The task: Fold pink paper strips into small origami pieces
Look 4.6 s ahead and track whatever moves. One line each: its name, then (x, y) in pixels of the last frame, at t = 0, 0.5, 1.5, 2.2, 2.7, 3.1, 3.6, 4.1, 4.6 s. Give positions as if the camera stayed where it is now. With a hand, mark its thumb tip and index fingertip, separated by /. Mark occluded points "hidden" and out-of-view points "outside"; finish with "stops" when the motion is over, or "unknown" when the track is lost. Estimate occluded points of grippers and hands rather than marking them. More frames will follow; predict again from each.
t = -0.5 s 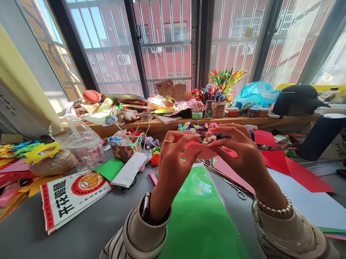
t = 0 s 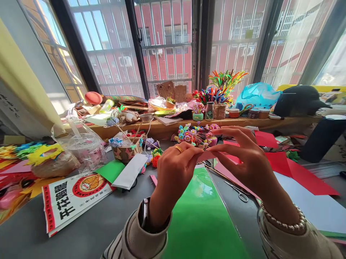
pink paper sheet: (205, 155) (204, 158) (199, 158) (221, 159) (212, 153) (212, 156) (209, 157) (208, 153) (212, 167)
left hand: (200, 154)/(204, 153) (198, 154)/(201, 153) (195, 150)/(199, 151) (232, 184)/(223, 136) (224, 169)/(207, 127) (226, 169)/(206, 127) (225, 171)/(198, 125) (200, 147)/(195, 139) (205, 156)/(201, 149)
right hand: (216, 152)/(211, 152) (217, 151)/(211, 150) (209, 149)/(207, 152) (220, 139)/(216, 145) (226, 166)/(209, 139) (224, 154)/(212, 142) (215, 146)/(215, 152) (227, 138)/(234, 123) (215, 155)/(214, 156)

